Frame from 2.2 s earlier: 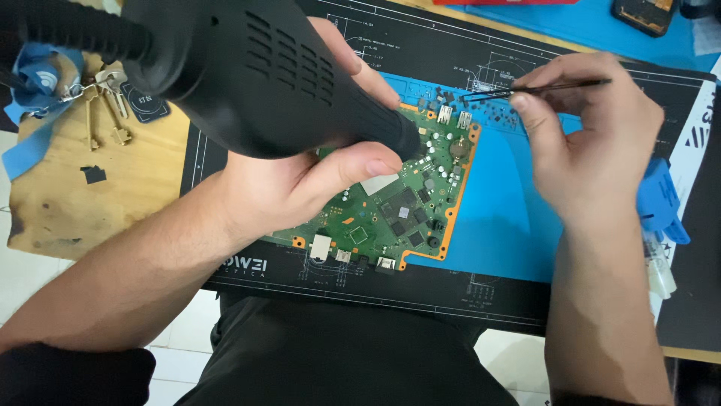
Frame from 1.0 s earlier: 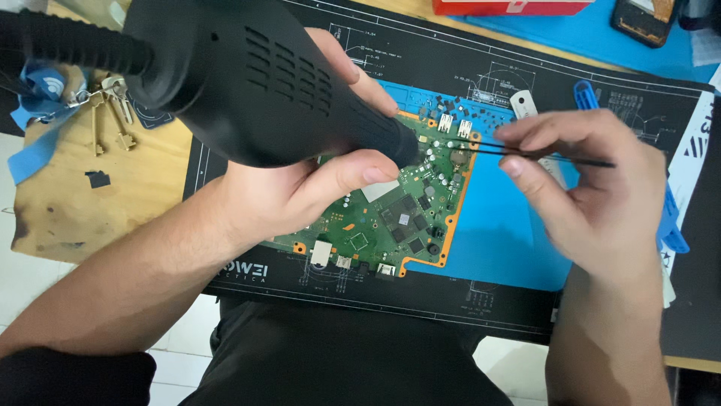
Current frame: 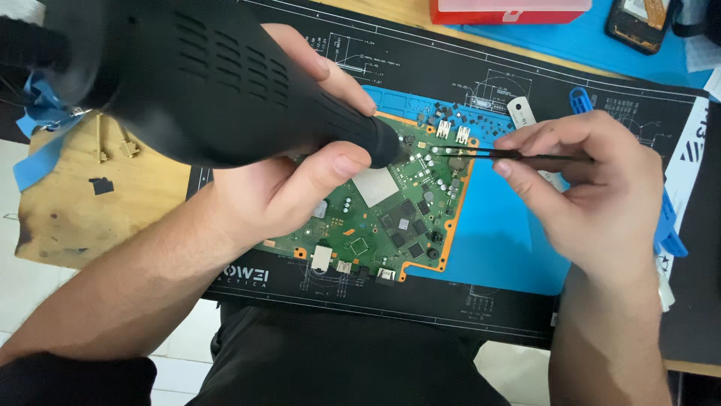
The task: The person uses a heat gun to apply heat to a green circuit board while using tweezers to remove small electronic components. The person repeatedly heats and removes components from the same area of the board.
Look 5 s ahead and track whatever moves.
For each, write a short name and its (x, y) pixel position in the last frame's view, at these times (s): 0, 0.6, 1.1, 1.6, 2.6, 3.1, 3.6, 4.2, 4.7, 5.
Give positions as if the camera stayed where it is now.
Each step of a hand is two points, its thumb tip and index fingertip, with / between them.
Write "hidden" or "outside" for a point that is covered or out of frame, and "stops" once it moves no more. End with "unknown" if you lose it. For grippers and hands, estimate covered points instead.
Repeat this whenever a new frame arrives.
black heat gun: (214, 85) (202, 77) (207, 77) (210, 82) (215, 85) (251, 97) (268, 102) stops
black tweezers: (509, 155) (500, 160) (498, 184) (494, 181) (498, 186) (509, 187) (496, 181) (571, 155) (572, 141) (568, 140)
left hand: (363, 158)/(331, 76) (350, 145)/(320, 68) (353, 155)/(333, 77) (360, 158)/(331, 78) (360, 159)/(328, 77) (389, 184)/(358, 99) (395, 186)/(367, 104) stops
right hand: (503, 170)/(533, 156) (485, 170)/(511, 164) (484, 196)/(509, 179) (480, 195)/(503, 181) (496, 207)/(488, 183) (500, 211)/(490, 185) (496, 195)/(486, 186) (554, 167)/(568, 146) (562, 159)/(573, 129) (566, 156)/(564, 123)

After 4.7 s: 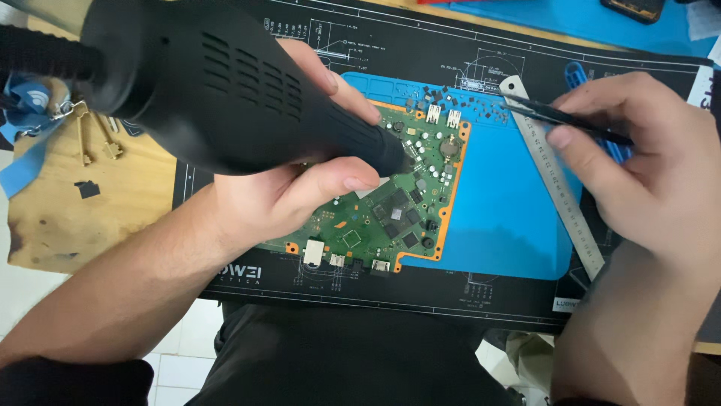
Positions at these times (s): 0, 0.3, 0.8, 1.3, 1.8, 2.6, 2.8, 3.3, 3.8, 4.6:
black heat gun: (231, 96) (232, 94) (230, 93) (230, 93) (234, 95) (240, 97) (245, 99) (245, 103) (242, 101) (259, 93)
black tweezers: (566, 118) (562, 117) (521, 127) (495, 147) (470, 157) stops
right hand: (556, 138)/(567, 105) (561, 134)/(557, 100) (530, 141)/(522, 123) (493, 169)/(493, 147) (473, 170)/(472, 155) (462, 169)/(464, 157) stops

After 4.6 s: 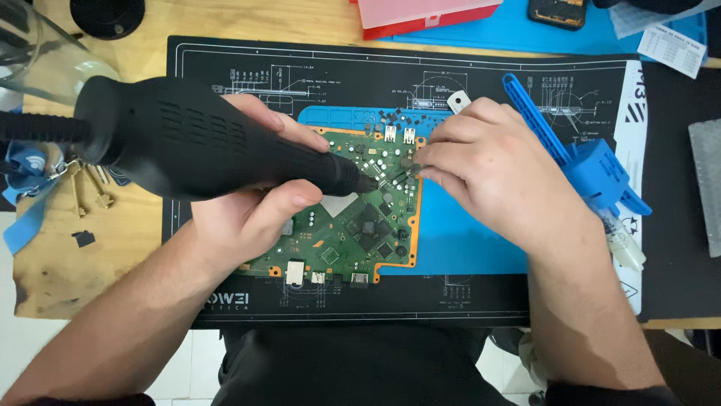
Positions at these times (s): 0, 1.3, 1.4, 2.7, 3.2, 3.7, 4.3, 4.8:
black tweezers: (418, 168) (518, 103) (534, 98) (420, 151) (424, 156) (424, 156) (425, 157) (430, 171)
right hand: (418, 179)/(417, 168) (502, 136)/(533, 107) (522, 121)/(550, 107) (430, 170)/(437, 165) (440, 167)/(438, 174) (436, 169)/(433, 173) (440, 168)/(438, 178) (417, 181)/(442, 186)

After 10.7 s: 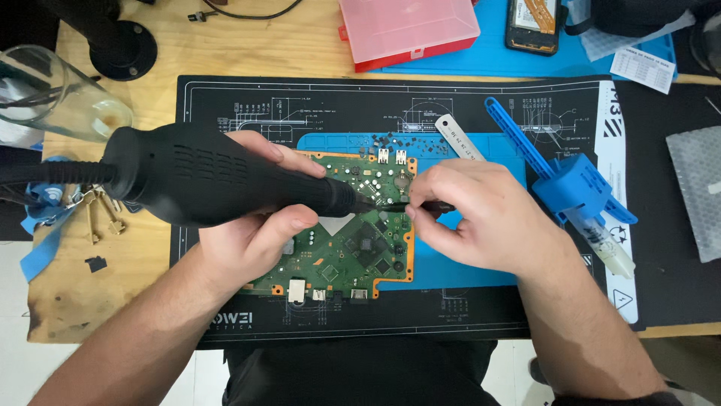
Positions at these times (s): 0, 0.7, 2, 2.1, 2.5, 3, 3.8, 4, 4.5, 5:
black tweezers: (416, 206) (431, 211) (425, 190) stops
right hand: (415, 212)/(421, 216) (436, 226)/(409, 212) (422, 205)/(430, 200) (421, 205)/(431, 198) (418, 201)/(429, 197) (417, 202)/(433, 200) (417, 201)/(430, 197) stops

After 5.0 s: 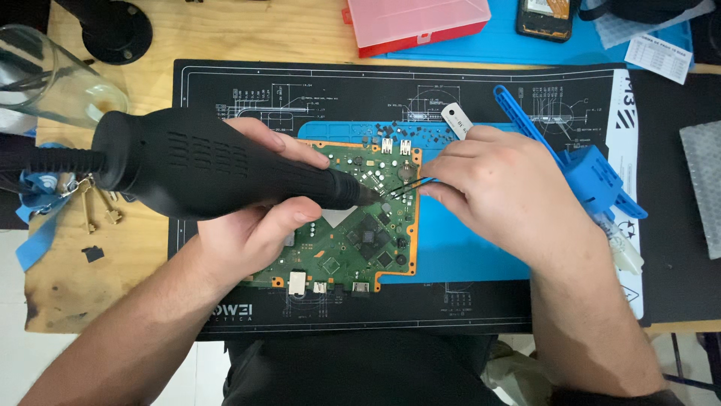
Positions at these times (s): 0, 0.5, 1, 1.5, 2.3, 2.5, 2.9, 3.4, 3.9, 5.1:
black heat gun: (210, 165) (209, 166) (210, 166) (204, 164) (198, 166) (199, 165) (197, 167) (193, 166) (191, 167) (170, 169)
black tweezers: (425, 180) (424, 181) (424, 181) (443, 166) (454, 120) (455, 119) (454, 119) (452, 168) (433, 191) (436, 168)
left hand: (313, 214)/(280, 152) (314, 214)/(282, 149) (314, 214)/(280, 150) (310, 212)/(276, 148) (305, 215)/(271, 150) (306, 217)/(273, 149) (305, 215)/(271, 150) (303, 214)/(266, 148) (302, 217)/(268, 151) (291, 211)/(255, 145)
right hand: (420, 195)/(432, 188) (421, 194)/(433, 189) (421, 195)/(430, 190) (436, 178)/(449, 173) (453, 133)/(466, 117) (452, 127)/(462, 116) (451, 128)/(461, 117) (446, 195)/(450, 172) (431, 213)/(436, 199) (434, 183)/(437, 171)

